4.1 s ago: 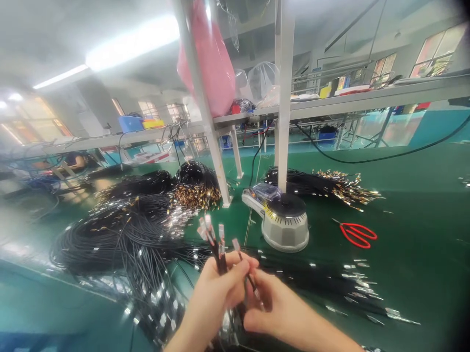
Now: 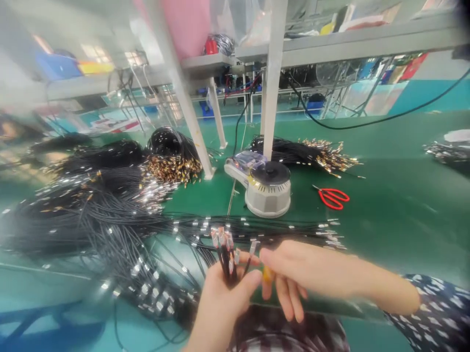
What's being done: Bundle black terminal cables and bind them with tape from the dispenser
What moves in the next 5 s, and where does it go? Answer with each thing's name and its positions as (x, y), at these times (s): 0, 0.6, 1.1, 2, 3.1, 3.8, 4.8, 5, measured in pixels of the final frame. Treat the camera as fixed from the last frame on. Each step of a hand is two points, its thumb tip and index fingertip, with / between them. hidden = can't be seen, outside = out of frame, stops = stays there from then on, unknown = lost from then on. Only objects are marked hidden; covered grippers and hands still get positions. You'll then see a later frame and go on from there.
bundle of black terminal cables: (229, 269) (218, 271) (220, 272) (217, 279) (219, 283) (214, 281) (214, 276) (213, 272)
yellow tape strip: (266, 275) (252, 266) (248, 242) (248, 265) (247, 268) (241, 268) (237, 266) (236, 265)
yellow tape strip: hidden (279, 240) (276, 219) (268, 229) (266, 230) (264, 230) (268, 229) (272, 228)
left hand: (261, 267)/(256, 265) (249, 260)/(243, 265) (241, 260)/(246, 267) (251, 275)/(244, 260) (251, 276)/(245, 260) (241, 266)/(241, 268) (241, 272)/(239, 283) (240, 269)/(240, 282)
right hand: (257, 252)/(271, 309) (253, 263)/(260, 248) (247, 254)/(258, 236) (250, 266)/(255, 251) (251, 267)/(256, 256) (244, 271)/(250, 252) (238, 262)/(257, 249) (246, 250)/(262, 242)

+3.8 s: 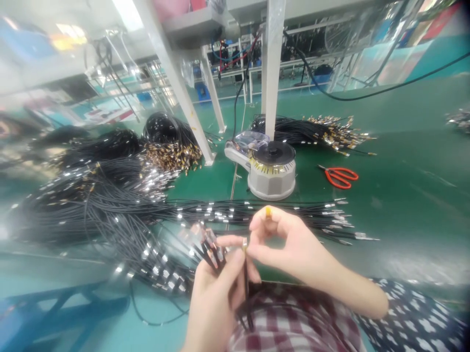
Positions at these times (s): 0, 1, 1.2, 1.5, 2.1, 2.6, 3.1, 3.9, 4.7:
bundle of black terminal cables: (219, 262) (218, 258) (217, 255) (218, 255) (220, 261) (222, 252) (248, 252) (231, 256) (240, 253)
yellow tape strip: (268, 211) (272, 210) (277, 209) (277, 209) (273, 209) (267, 206) (279, 202) (277, 204) (273, 254)
left hand: (245, 248)/(245, 249) (246, 253)/(245, 263) (245, 250)/(245, 262) (245, 246)/(246, 259) (257, 257)/(249, 263) (252, 253)/(253, 261) (275, 253)/(262, 269) (269, 260)/(264, 255) (276, 253)/(268, 253)
right hand: (249, 252)/(255, 234) (242, 244)/(261, 230) (250, 231)/(266, 224) (249, 239)/(260, 230) (243, 251)/(262, 233) (252, 233)/(257, 222) (258, 238)/(268, 228) (263, 247)/(265, 224) (303, 281)/(288, 293)

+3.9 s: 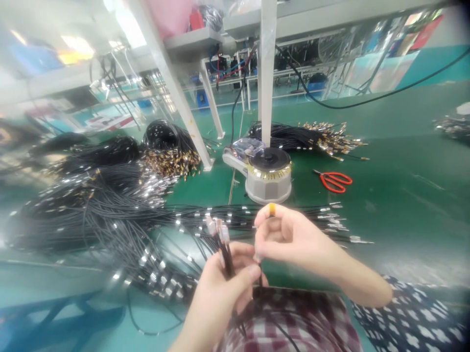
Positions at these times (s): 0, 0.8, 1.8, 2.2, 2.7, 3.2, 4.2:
bundle of black terminal cables: (228, 260) (237, 258) (231, 253) (237, 258) (236, 260) (235, 260) (229, 254)
yellow tape strip: (272, 208) (268, 258) (272, 243) (263, 247) (261, 248) (258, 249) (249, 246)
left hand: (264, 263)/(260, 259) (271, 257)/(263, 256) (254, 250)/(248, 243) (262, 256)/(254, 241) (261, 257)/(254, 240) (262, 258)/(255, 241) (254, 253)/(248, 257)
right hand: (258, 250)/(260, 228) (297, 284)/(282, 296) (274, 243)/(278, 228) (265, 248)/(272, 231) (264, 247)/(274, 232) (259, 248)/(273, 235) (263, 231)/(270, 230)

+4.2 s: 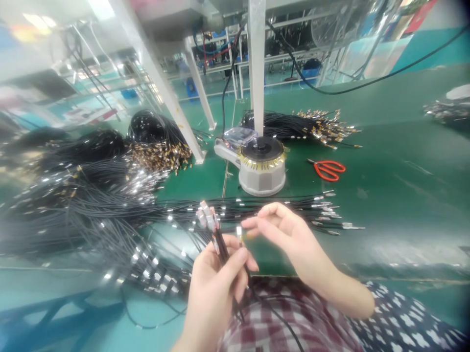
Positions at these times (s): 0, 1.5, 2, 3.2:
bundle of black terminal cables: (221, 248) (219, 246) (218, 248) (249, 237)
left hand: (247, 246)/(241, 250) (240, 241)/(240, 252) (248, 245)/(243, 254) (263, 235)/(270, 246)
right hand: (256, 223)/(263, 222) (241, 235)/(261, 224) (244, 239)/(262, 223) (274, 232)/(269, 223)

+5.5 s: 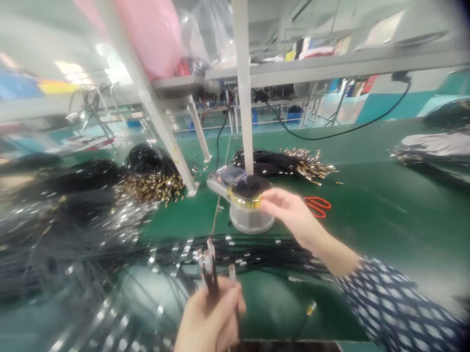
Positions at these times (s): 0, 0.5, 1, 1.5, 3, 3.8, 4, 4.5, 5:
bundle of black terminal cables: (212, 286) (215, 295) (217, 300) (216, 302) (210, 296) (218, 294) stops
yellow tape strip: (257, 204) (242, 279) (238, 291) (235, 289) (227, 292) (233, 289) stops
left hand: (237, 286)/(235, 291) (239, 292)/(236, 283) (241, 293)/(237, 287) (240, 297)/(237, 291) (234, 296)/(228, 302) (237, 293)/(232, 293) (235, 292)/(232, 293) (227, 290)/(230, 295) (233, 293)/(230, 295)
right hand: (260, 204)/(260, 204) (243, 287)/(251, 290) (239, 291)/(248, 299) (238, 288)/(247, 298) (236, 287)/(238, 305) (240, 284)/(244, 302) (240, 284)/(245, 301) (240, 286)/(246, 303) (241, 288)/(246, 304)

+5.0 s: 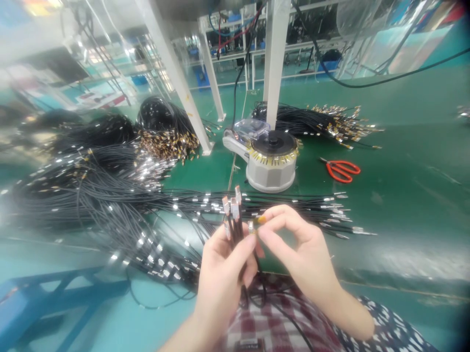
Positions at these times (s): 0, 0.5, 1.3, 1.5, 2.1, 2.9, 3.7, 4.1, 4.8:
bundle of black terminal cables: (236, 233) (233, 231) (236, 235) (234, 234) (239, 233) (242, 235) (220, 227) (237, 237) (229, 243)
yellow tape strip: (261, 219) (259, 220) (257, 221) (256, 221) (254, 215) (259, 200) (270, 184) (262, 193) (265, 231)
left hand: (254, 234)/(250, 236) (249, 228)/(252, 240) (256, 237)/(249, 237) (256, 239)/(251, 242) (259, 235)/(253, 239) (261, 237)/(262, 242) (244, 221)/(248, 221) (270, 235)/(263, 239) (259, 237)/(252, 246)
right hand: (262, 231)/(266, 243) (262, 233)/(266, 247) (258, 228)/(264, 244) (257, 228)/(261, 244) (256, 226)/(259, 238) (271, 208)/(261, 214) (272, 214)/(263, 208) (277, 232)/(264, 215) (262, 236)/(274, 229)

